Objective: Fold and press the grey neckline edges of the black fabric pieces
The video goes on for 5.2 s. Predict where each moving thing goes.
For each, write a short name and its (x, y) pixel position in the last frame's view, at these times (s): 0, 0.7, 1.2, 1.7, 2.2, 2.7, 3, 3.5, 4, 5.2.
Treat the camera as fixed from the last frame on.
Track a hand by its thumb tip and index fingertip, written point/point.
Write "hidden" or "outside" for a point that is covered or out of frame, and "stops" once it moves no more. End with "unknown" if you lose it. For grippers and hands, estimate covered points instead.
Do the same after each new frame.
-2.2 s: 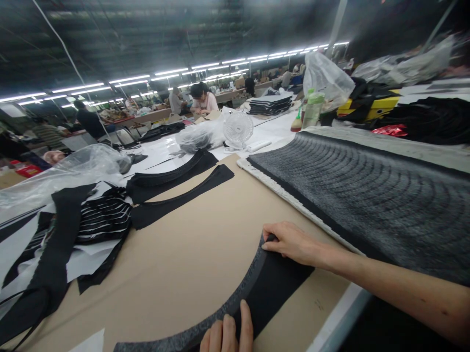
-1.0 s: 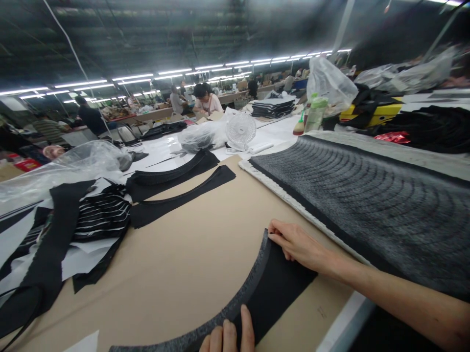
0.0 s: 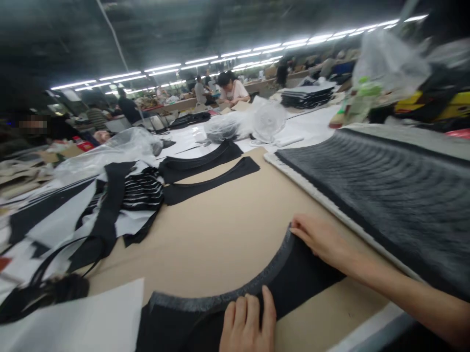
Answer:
black fabric piece with grey neckline edge: (246, 298) (256, 304) (264, 304) (265, 302) (267, 300) (271, 297) (271, 296) (267, 298) (266, 299) (262, 304)
left hand: (258, 309)/(266, 289) (265, 329)/(263, 302) outside/(190, 337) (194, 293)/(209, 292) (186, 284)/(177, 300) (184, 288)/(178, 304) (185, 289)/(177, 306) (184, 290)/(176, 307) (185, 291)/(176, 304) (173, 288)/(170, 292)
right hand: (294, 228)/(297, 232) (285, 300)/(253, 302) (290, 301)/(256, 299) (283, 303)/(250, 303) (280, 299)/(248, 309) (276, 305)/(244, 306) (276, 306)/(243, 307) (272, 308)/(242, 307) unknown

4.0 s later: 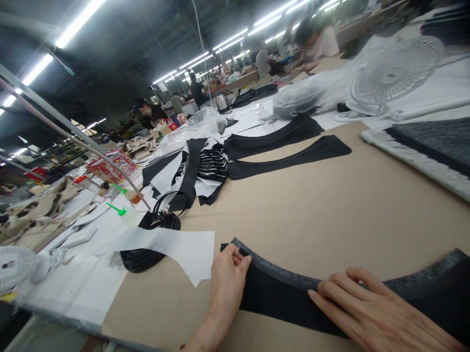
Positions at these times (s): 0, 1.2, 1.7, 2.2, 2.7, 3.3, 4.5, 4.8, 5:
black fabric piece with grey neckline edge: (349, 307) (342, 309) (350, 311) (339, 311) (330, 307) (328, 308) (323, 308) (318, 304) (317, 305)
left hand: (249, 256)/(242, 263) (238, 249)/(236, 251) (236, 265)/(249, 255) (229, 253)/(239, 249) (228, 248)/(234, 226) (235, 248)/(240, 243) (228, 258)/(240, 250) stops

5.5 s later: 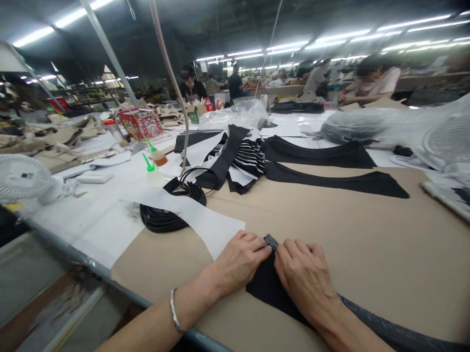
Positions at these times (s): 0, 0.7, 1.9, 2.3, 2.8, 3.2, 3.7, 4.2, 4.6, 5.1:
black fabric piece with grey neckline edge: (356, 330) (352, 327) (384, 344) (379, 343) (380, 343) (380, 343) (378, 341) stops
left hand: (267, 258)/(272, 255) (265, 258)/(270, 255) (276, 249)/(287, 243) (278, 251)/(281, 242) (276, 251)/(280, 247) (277, 250)/(281, 249) (272, 247)/(280, 252) (265, 236)/(277, 244) (259, 248)/(277, 251) (257, 245)/(272, 247)
right hand: (280, 252)/(280, 261) (280, 249)/(281, 262) (290, 263)/(283, 249) (290, 259)/(285, 245) (294, 260)/(288, 250) (292, 259)/(285, 255) (291, 264)/(279, 260) (293, 268)/(277, 255) (291, 271)/(274, 252) (287, 268)/(271, 244)

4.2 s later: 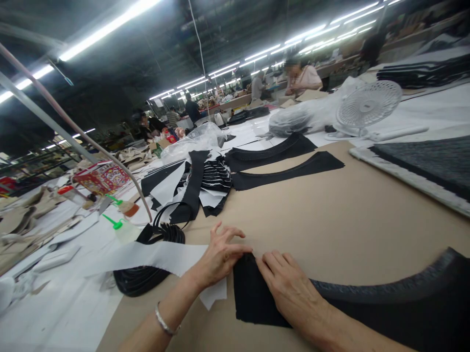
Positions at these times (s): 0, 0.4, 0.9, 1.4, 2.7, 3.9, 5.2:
black fabric piece with grey neckline edge: (349, 312) (346, 312) (347, 311) (347, 312) (366, 315) (364, 314) (379, 320)
left hand: (241, 252)/(252, 255) (238, 267)/(253, 263) (235, 266)/(249, 260) (232, 268)/(248, 259) (261, 269)/(275, 271) (261, 285)/(285, 281) (296, 306)/(322, 295)
right hand: (273, 273)/(258, 265) (272, 276)/(255, 264) (268, 275)/(250, 256) (266, 272)/(245, 253) (283, 278)/(277, 276) (310, 290)/(301, 298) (363, 303)/(358, 317)

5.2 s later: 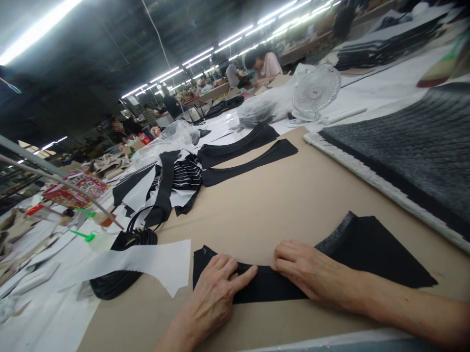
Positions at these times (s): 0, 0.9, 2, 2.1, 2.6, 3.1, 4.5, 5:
black fabric piece with grey neckline edge: (294, 279) (296, 277) (302, 279) (301, 278) (306, 284) (308, 287) (298, 294) (300, 293)
left hand: (237, 280)/(258, 268) (264, 286)/(285, 265) (298, 287)/(309, 260) (297, 289)/(310, 261) (305, 287)/(319, 259) (302, 290)/(323, 267) (328, 287)/(340, 262) (332, 286)/(346, 260)
right hand: (284, 268)/(280, 280) (295, 270)/(293, 279) (328, 261)/(336, 265) (331, 260)/(339, 265) (344, 256)/(351, 260) (352, 269)/(344, 260) (369, 265)/(358, 265) (376, 261)/(371, 265)

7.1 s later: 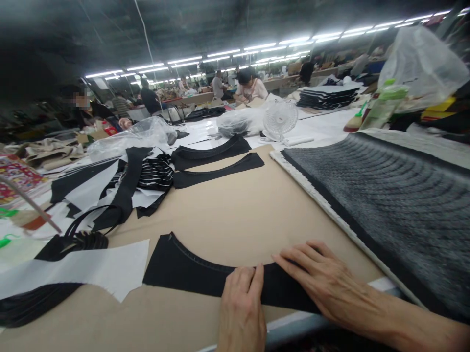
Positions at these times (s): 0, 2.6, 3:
black fabric piece with grey neckline edge: (239, 284) (228, 219) (216, 172)
left hand: (249, 286)/(262, 265) (167, 201)/(166, 204) (180, 169)/(176, 168)
right hand: (303, 275)/(272, 261) (264, 199)/(259, 202) (245, 159)/(240, 161)

